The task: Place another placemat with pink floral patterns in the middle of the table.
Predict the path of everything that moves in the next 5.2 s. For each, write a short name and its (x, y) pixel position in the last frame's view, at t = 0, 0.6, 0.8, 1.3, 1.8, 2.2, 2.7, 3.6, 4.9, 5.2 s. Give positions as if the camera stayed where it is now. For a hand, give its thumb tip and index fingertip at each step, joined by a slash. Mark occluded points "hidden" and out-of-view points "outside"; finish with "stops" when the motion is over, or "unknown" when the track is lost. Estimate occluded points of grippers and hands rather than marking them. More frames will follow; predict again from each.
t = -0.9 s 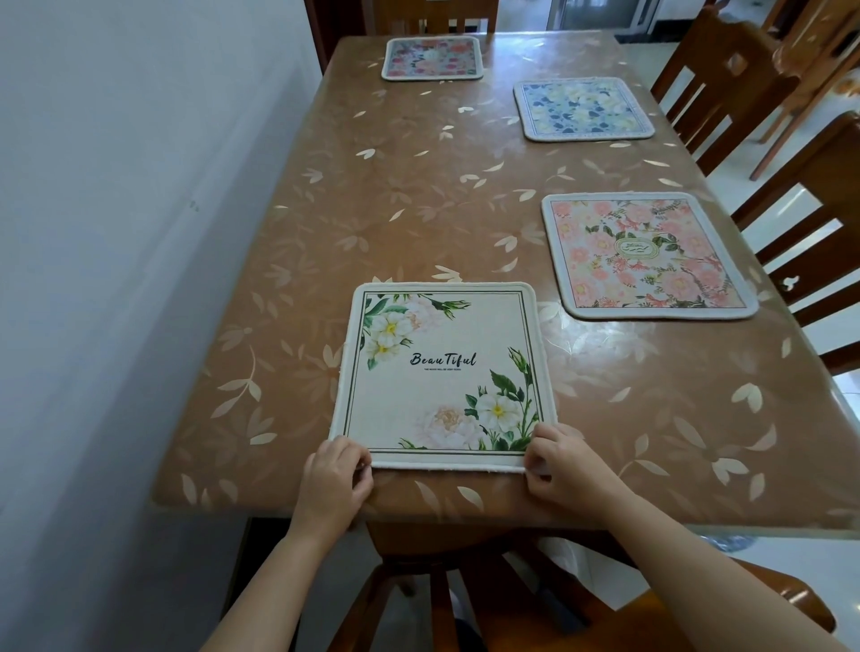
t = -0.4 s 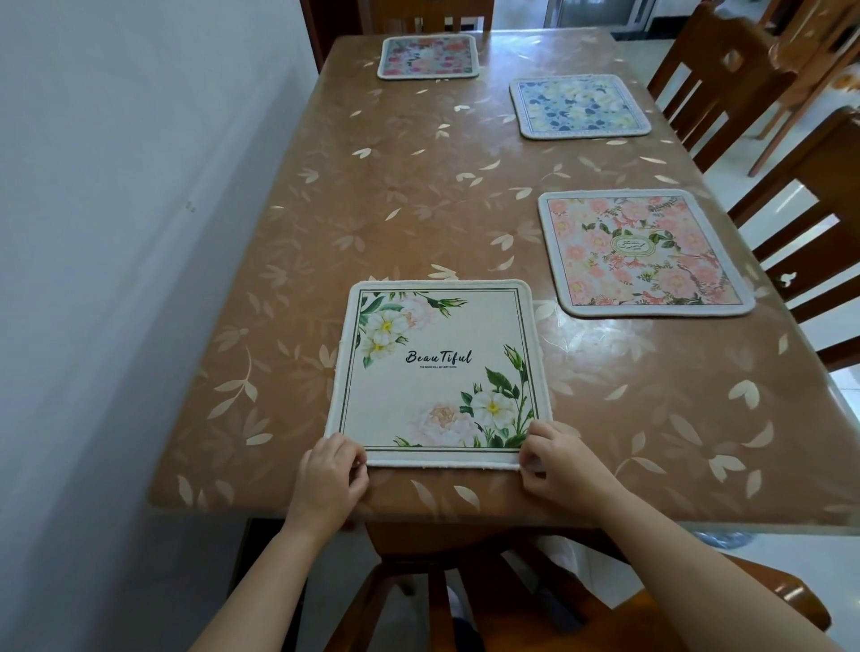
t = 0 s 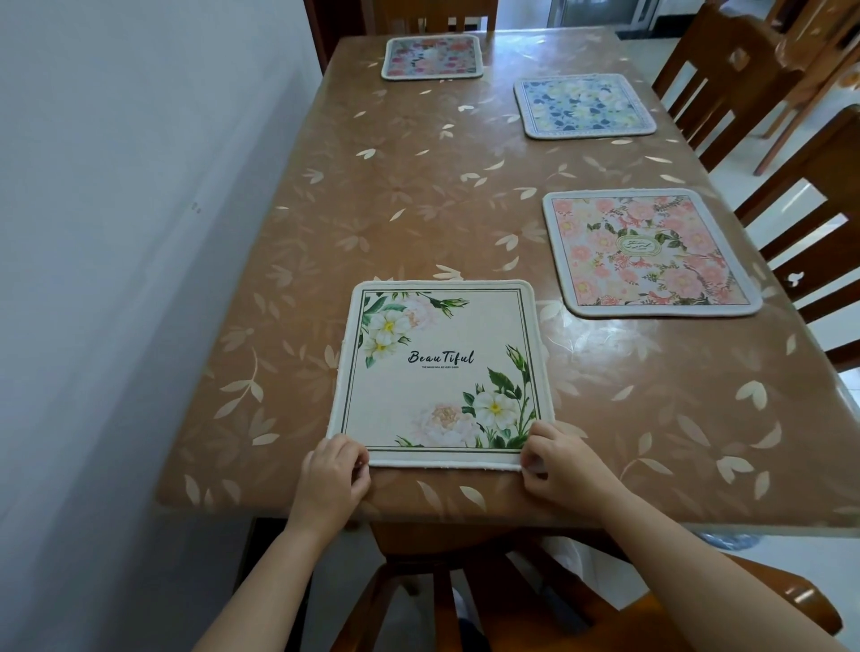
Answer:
left hand: (358, 475)/(361, 469) (359, 474)/(362, 469) (369, 477)/(369, 458) (466, 430)/(454, 389) (688, 457)/(682, 408) outside outside outside (753, 205)/(732, 203) (729, 249)/(712, 250)
right hand: (533, 472)/(534, 468) (532, 473)/(534, 468) (524, 468)/(527, 454) (556, 447)/(553, 409) (777, 484)/(766, 434) outside outside outside (759, 159)/(732, 150) (718, 197)/(688, 191)

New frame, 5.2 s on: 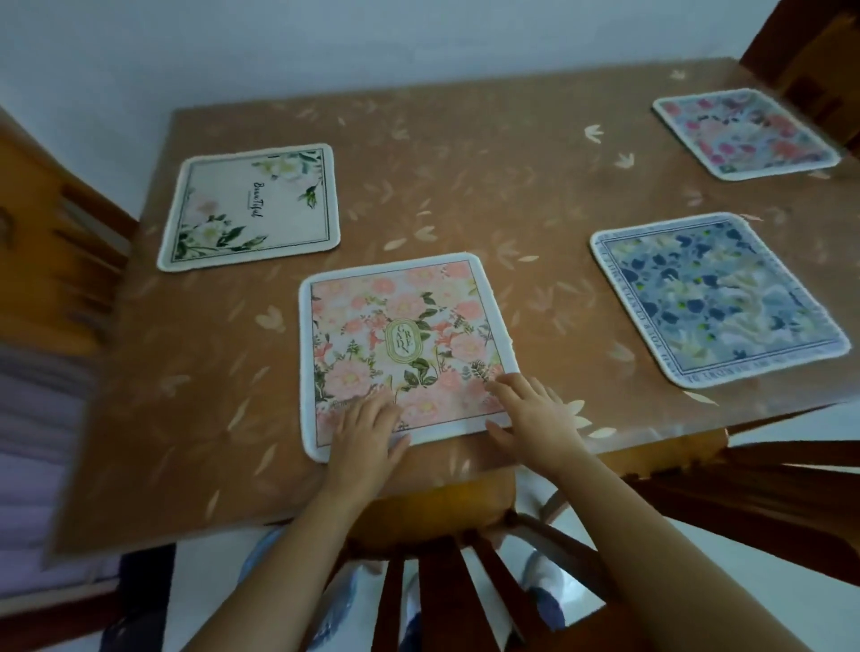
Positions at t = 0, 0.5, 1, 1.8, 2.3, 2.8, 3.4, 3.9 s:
pink rose placemat with green emblem: (404, 345) (405, 345) (406, 344) (440, 329) stops
left hand: (404, 437)/(397, 413) (398, 457)/(394, 441) (397, 451)/(398, 448) (414, 437)/(413, 435) (416, 438)/(416, 437) (418, 444)/(419, 438) (415, 445)/(417, 441) (441, 441)/(429, 411)
right hand: (485, 419)/(485, 378) (487, 436)/(489, 419) (493, 431)/(494, 426) (525, 411)/(525, 408) (526, 413)/(525, 409) (527, 406)/(523, 402) (525, 410)/(523, 405) (520, 412)/(521, 387)

